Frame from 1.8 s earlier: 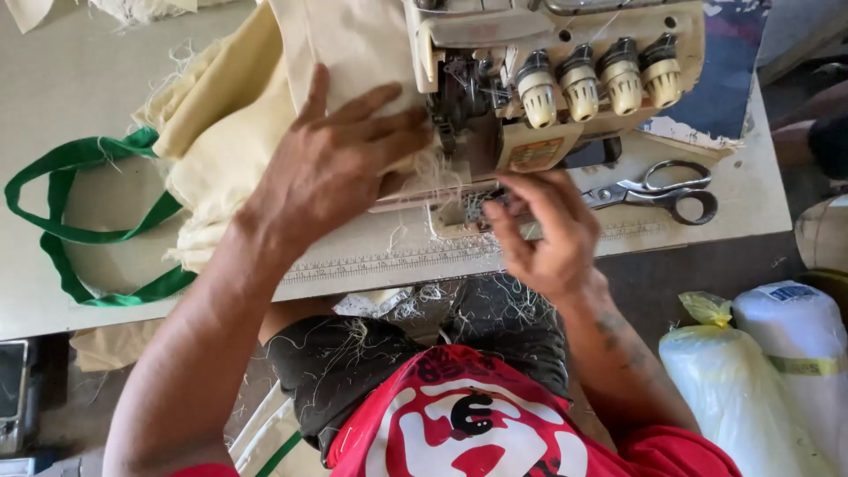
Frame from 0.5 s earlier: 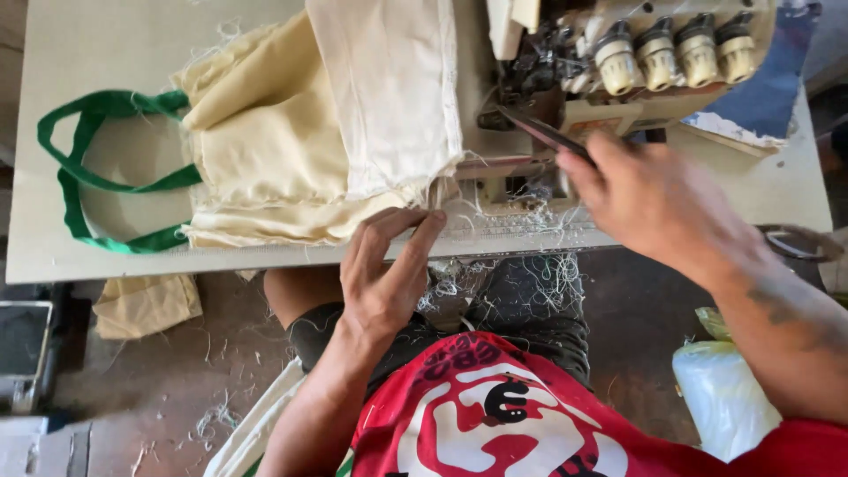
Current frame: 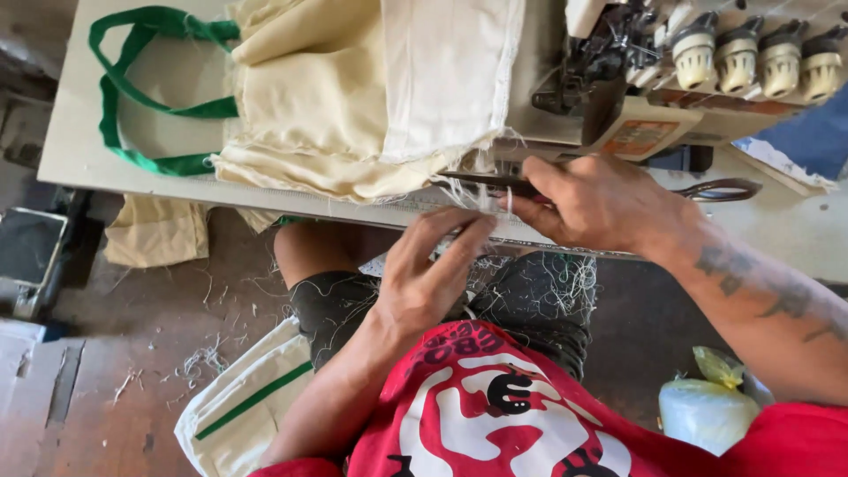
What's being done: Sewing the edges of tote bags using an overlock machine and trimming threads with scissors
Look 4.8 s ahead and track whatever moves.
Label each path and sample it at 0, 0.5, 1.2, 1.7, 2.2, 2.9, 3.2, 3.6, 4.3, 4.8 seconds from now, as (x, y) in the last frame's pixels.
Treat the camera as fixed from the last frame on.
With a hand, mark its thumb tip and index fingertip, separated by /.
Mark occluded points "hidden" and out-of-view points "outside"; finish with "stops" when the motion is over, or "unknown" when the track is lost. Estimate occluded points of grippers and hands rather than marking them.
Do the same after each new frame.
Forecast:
cream tote bag with green handles: (358, 86) (357, 63) (144, 437) outside (144, 432) (420, 135) (432, 136) (429, 134) (436, 179) (434, 186)
large metal scissors: (610, 189) (725, 206) hidden hidden hidden (753, 199) stops
left hand: (481, 239)/(497, 237) (389, 138)/(382, 76) outside outside outside/(20, 354) (574, 96)/(558, 70) (563, 124)/(574, 119) (557, 104)/(582, 94) (547, 85)/(576, 82) (555, 93)/(568, 75)
right hand: (513, 216)/(542, 199) (664, 217)/(643, 178) (242, 337)/(281, 310) (328, 473)/(320, 435) (283, 392)/(300, 389) (557, 177)/(614, 128) (547, 186)/(591, 118) (568, 175)/(614, 121) (559, 188)/(563, 225) (555, 182)/(558, 217)

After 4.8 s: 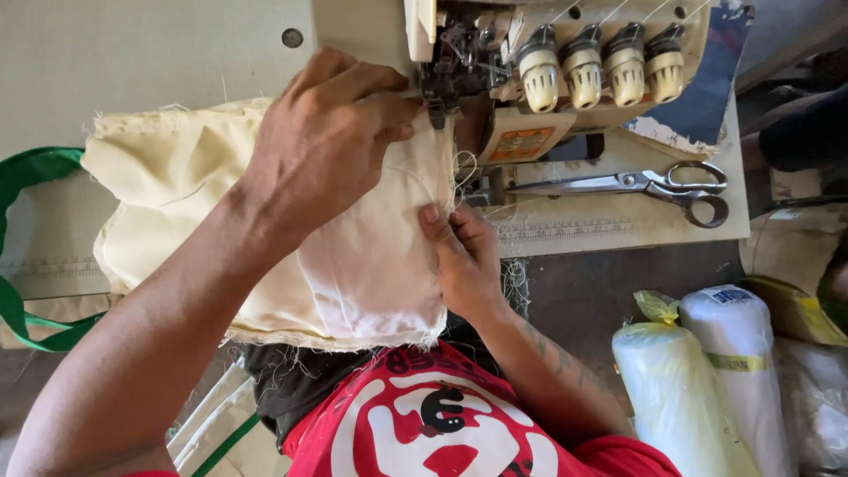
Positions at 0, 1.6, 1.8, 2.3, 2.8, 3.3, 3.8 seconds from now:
cream tote bag with green handles: (292, 245) (280, 190) (263, 172) (282, 174) (253, 150) (273, 143) (276, 139)
right hand: (426, 213)/(438, 247) (424, 207)/(424, 221) (427, 223)/(426, 209) (438, 242)/(430, 245) (438, 219)/(446, 248) (434, 229)/(443, 234) (439, 210)/(430, 220)

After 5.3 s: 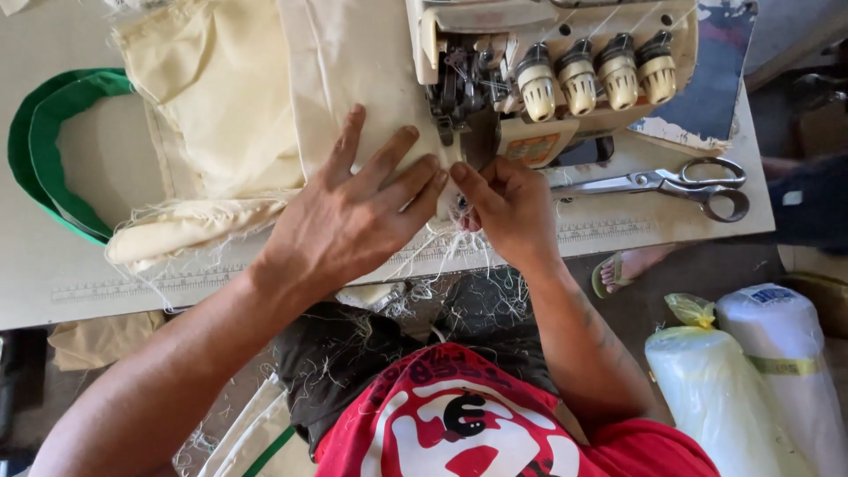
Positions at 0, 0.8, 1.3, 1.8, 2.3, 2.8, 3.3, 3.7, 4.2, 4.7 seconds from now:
cream tote bag with green handles: (278, 119) (238, 89) (246, 206) (272, 257) (194, 326) (155, 381) (236, 404) (142, 407) outside outside
large metal scissors: (643, 182) (642, 187) (613, 240) (601, 229) (592, 265) (620, 201) (618, 188) stops
left hand: (407, 198)/(440, 172) (370, 120)/(395, 79) (424, 238)/(371, 175) (370, 175)/(363, 146) (230, 213)/(221, 190) (5, 387)/(28, 352) outside/(155, 455) (86, 417)/(40, 454) outside outside
right hand: (454, 173)/(465, 204) (555, 217)/(584, 177) (500, 215)/(531, 208) (445, 170)/(480, 155) (469, 231)/(491, 211) (544, 237)/(515, 208) (264, 327)/(227, 265) (232, 397)/(210, 363) outside outside

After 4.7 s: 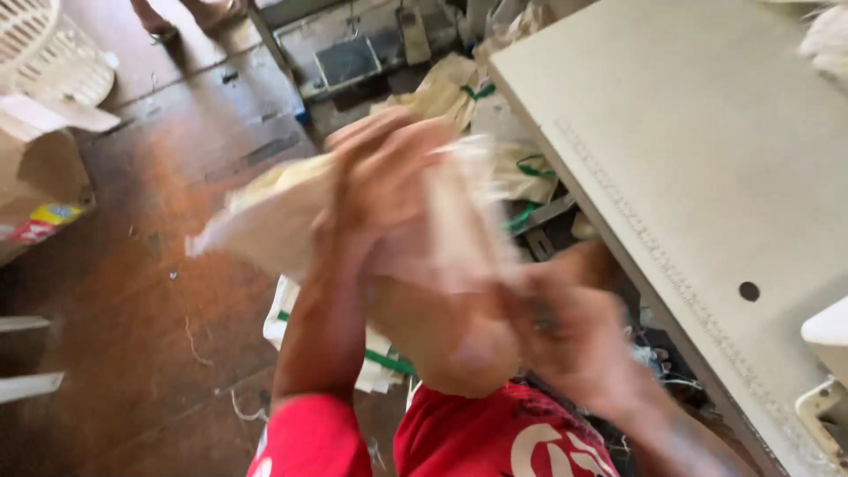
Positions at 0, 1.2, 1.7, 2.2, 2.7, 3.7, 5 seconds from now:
cream tote bag with green handles: (404, 258) (807, 312) (793, 309) (809, 309) (820, 306) outside (834, 208)
left hand: (449, 168)/(451, 147) outside outside outside outside unknown
right hand: (514, 297)/(505, 292) outside outside/(843, 461) outside outside/(843, 443) (845, 450)/(825, 463) outside

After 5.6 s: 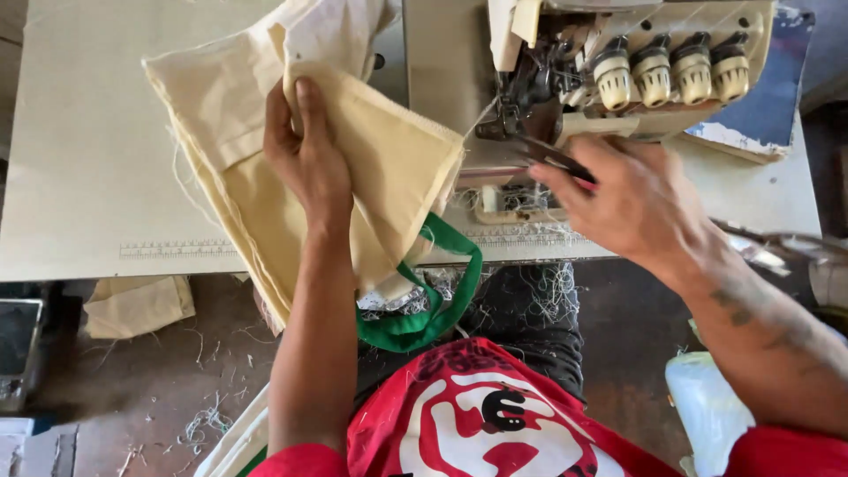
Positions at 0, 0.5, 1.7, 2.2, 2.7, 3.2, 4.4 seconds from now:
cream tote bag with green handles: (325, 146) (212, 180) (151, 413) outside (340, 217) (381, 214) (370, 220)
large metal scissors: (669, 212) (653, 209) hidden hidden (648, 190) stops
left hand: (301, 85)/(316, 82) (87, 181)/(118, 177) outside outside (474, 116)/(471, 107) (489, 182)/(500, 149) (494, 172)/(506, 123)
right hand: (544, 174)/(568, 171) (537, 228)/(539, 202) (107, 324)/(137, 308) outside (465, 235)/(510, 186) (491, 225)/(524, 140) (499, 254)/(521, 280)

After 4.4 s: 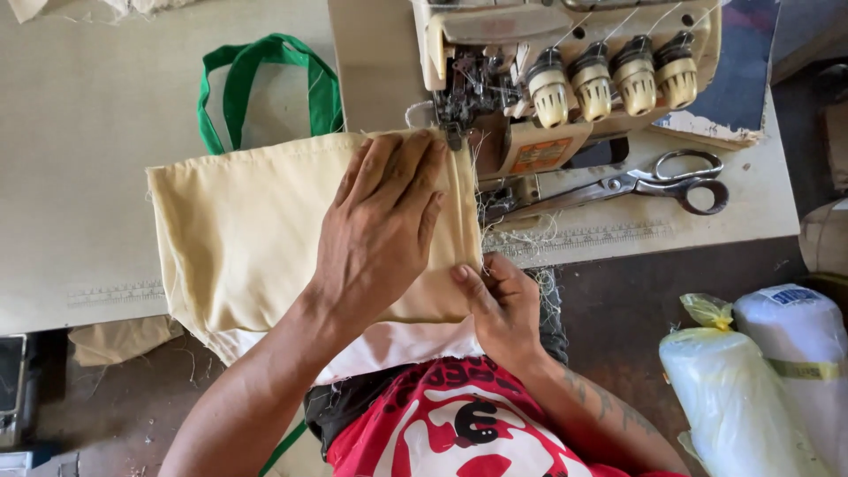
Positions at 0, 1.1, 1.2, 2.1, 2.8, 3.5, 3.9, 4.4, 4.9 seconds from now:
cream tote bag with green handles: (311, 252) (333, 256) (336, 244) (315, 184) (308, 154) (305, 142) (282, 125) (254, 105) (251, 225)
large metal scissors: (616, 184) (616, 184) (616, 184) (616, 184) (616, 184) (616, 184) (616, 184) (616, 193) (618, 250)
left hand: (437, 192)/(443, 140) (427, 112)/(428, 72) (425, 101)/(424, 55) unknown
right hand: (457, 271)/(482, 297) (466, 287)/(470, 292) (463, 279)/(462, 280) (456, 226)/(446, 232) (452, 231)/(451, 239) (461, 197)/(462, 227) (464, 182)/(466, 217) (552, 238)/(575, 181) (527, 244)/(559, 237)

